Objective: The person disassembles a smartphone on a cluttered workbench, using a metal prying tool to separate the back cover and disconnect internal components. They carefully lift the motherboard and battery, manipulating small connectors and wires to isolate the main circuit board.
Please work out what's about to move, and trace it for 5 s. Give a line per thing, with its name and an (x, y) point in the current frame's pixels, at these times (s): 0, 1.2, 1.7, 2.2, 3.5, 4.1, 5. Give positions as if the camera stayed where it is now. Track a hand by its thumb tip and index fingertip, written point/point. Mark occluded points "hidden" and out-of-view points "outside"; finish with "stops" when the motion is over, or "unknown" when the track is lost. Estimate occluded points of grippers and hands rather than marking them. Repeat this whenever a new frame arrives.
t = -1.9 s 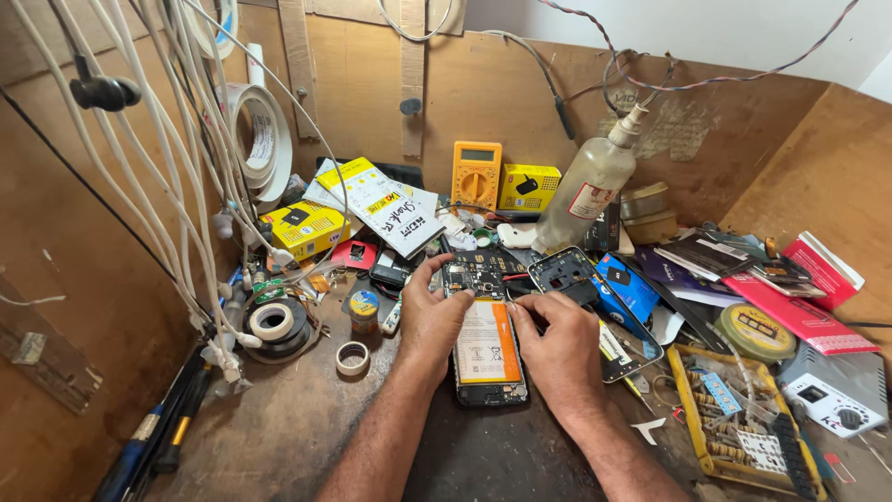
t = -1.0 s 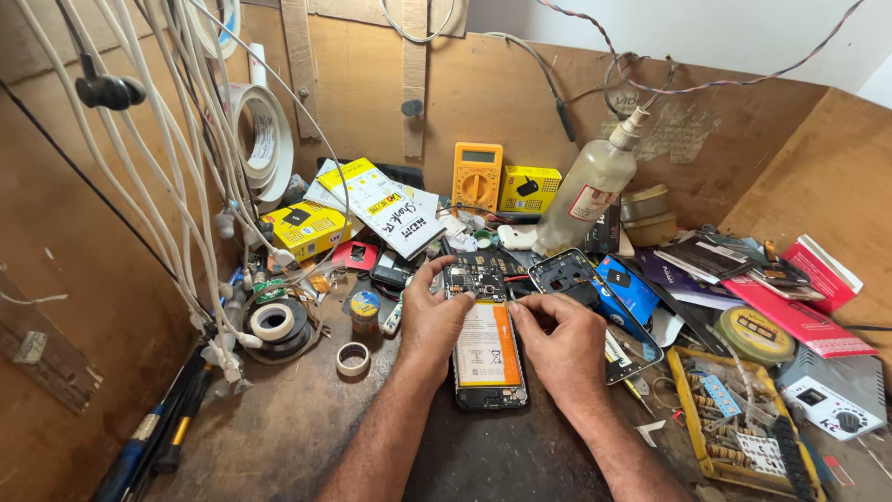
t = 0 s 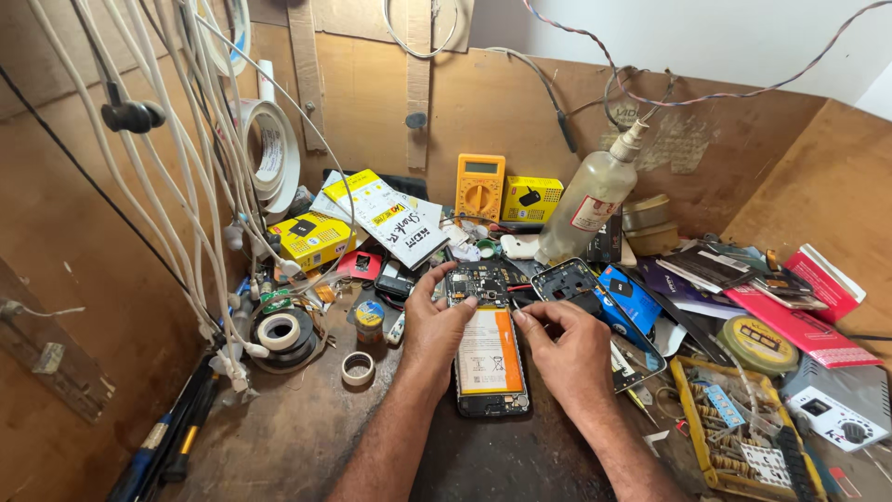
phone motherboard: (478, 289) (489, 284) (493, 283) stops
left hand: (474, 302)/(457, 265) (481, 317)/(468, 262) (482, 316)/(468, 266) (487, 317)/(475, 265) (490, 317)/(479, 264) (485, 313)/(478, 266) (483, 310)/(483, 276)
right hand: (520, 316)/(524, 312) (534, 299)/(532, 290) (528, 300)/(522, 298) (535, 298)/(528, 300) (547, 295)/(540, 297) stops

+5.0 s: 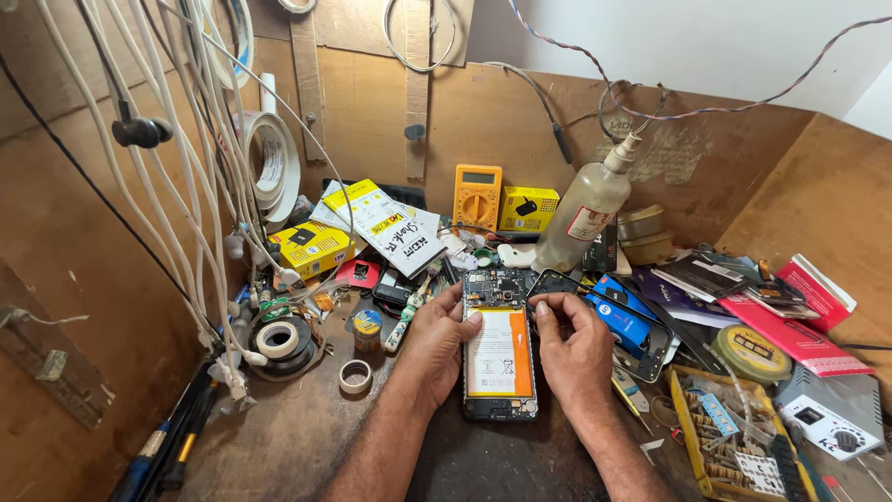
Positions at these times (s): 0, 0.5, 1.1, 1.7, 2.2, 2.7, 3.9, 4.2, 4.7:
opened smartphone with orange battery: (498, 347) (499, 347) (499, 345) (499, 346) (488, 354) (485, 373) stops
phone motherboard: (495, 289) (496, 288) (496, 287) (496, 288) (500, 298) (511, 321) (502, 313) stops
thin metal prying tool: hidden hidden hidden hidden (569, 368) (563, 349) (566, 314) (560, 315) (550, 313)
left hand: (482, 318)/(482, 284) (482, 318)/(482, 283) (482, 317)/(480, 281) (480, 316)/(477, 282) (479, 314)/(485, 295) (483, 320)/(482, 302) (520, 359)/(469, 283) stops
right hand: (541, 304)/(535, 302) (541, 306)/(535, 304) (541, 306)/(535, 304) (542, 306)/(536, 304) (623, 311)/(620, 310) (561, 350)/(571, 340) (551, 313)/(556, 305) (550, 316)/(550, 308) (555, 319)/(545, 306)

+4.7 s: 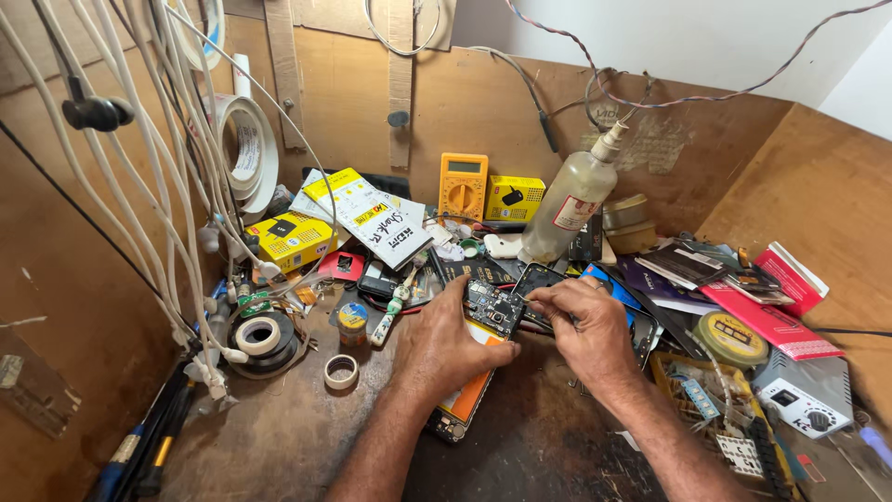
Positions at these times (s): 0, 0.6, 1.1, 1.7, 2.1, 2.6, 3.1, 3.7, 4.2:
thin metal prying tool: (538, 304) (541, 305) (560, 308) hidden hidden hidden hidden hidden hidden
left hand: (511, 355)/(457, 274) (511, 355)/(459, 273) (513, 353)/(463, 272) (513, 356)/(454, 270) (481, 336)/(459, 286) (455, 300)/(464, 308) (456, 299)/(462, 302) stops
right hand: (543, 310)/(533, 297) (530, 303)/(529, 293) (565, 310)/(566, 302) (512, 308)/(521, 301) (519, 304)/(525, 298) (483, 314)/(490, 312) (481, 310)/(484, 311) stops

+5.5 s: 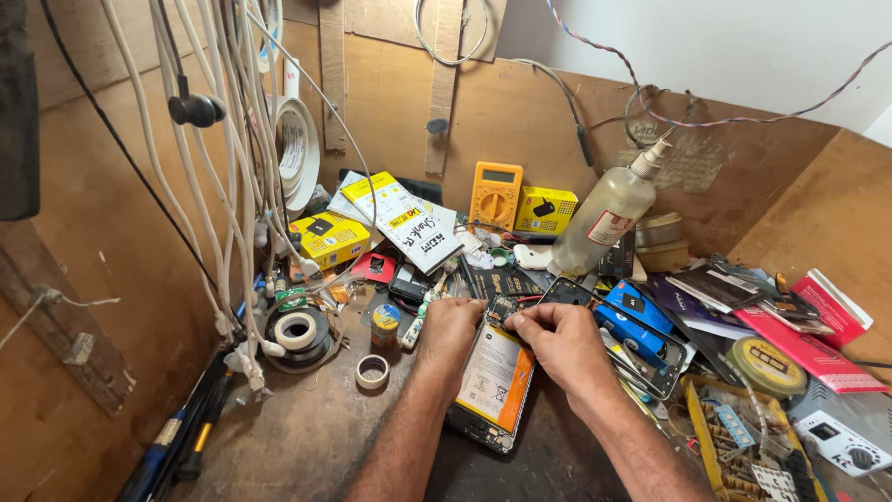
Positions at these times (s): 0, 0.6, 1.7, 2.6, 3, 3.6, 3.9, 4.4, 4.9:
right hand: (514, 320)/(510, 328) (515, 321)/(511, 325) (514, 318)/(513, 321) (509, 313)/(513, 320) (510, 315)/(511, 320) (531, 306)/(533, 296) (511, 320)/(525, 298) (513, 324)/(527, 300) (523, 305)/(527, 300)

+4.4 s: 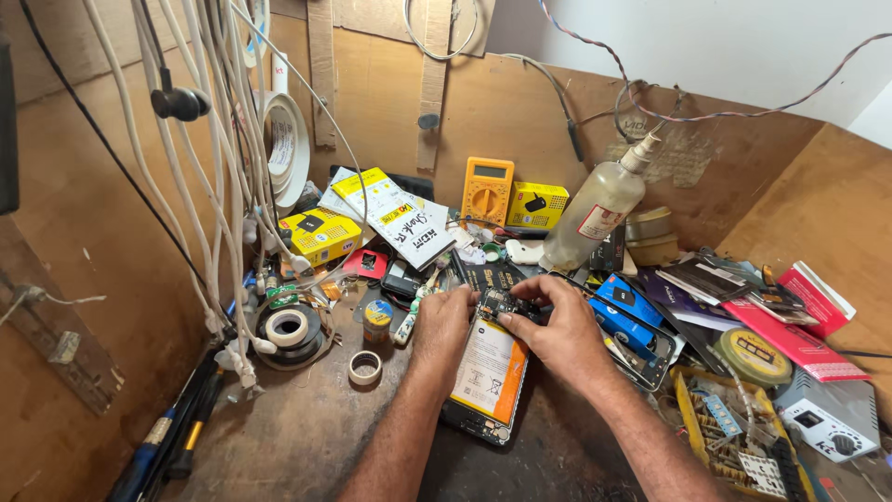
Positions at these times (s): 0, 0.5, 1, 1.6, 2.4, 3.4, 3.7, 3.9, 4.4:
phone motherboard: (506, 305) (508, 311) (514, 308) (564, 296) (607, 311) stops
left hand: (468, 291)/(486, 309) (481, 298)/(487, 302) (476, 300)/(487, 305) (476, 303)/(484, 301) (552, 370)/(485, 261) (546, 374)/(496, 268) stops
right hand: (505, 319)/(519, 295) (515, 300)/(519, 295) (521, 295)/(528, 286) (577, 293)/(589, 279) (596, 301)/(575, 292) (596, 302)/(575, 296) (594, 303)/(572, 296) (595, 303)/(570, 297) (605, 293)/(562, 290)

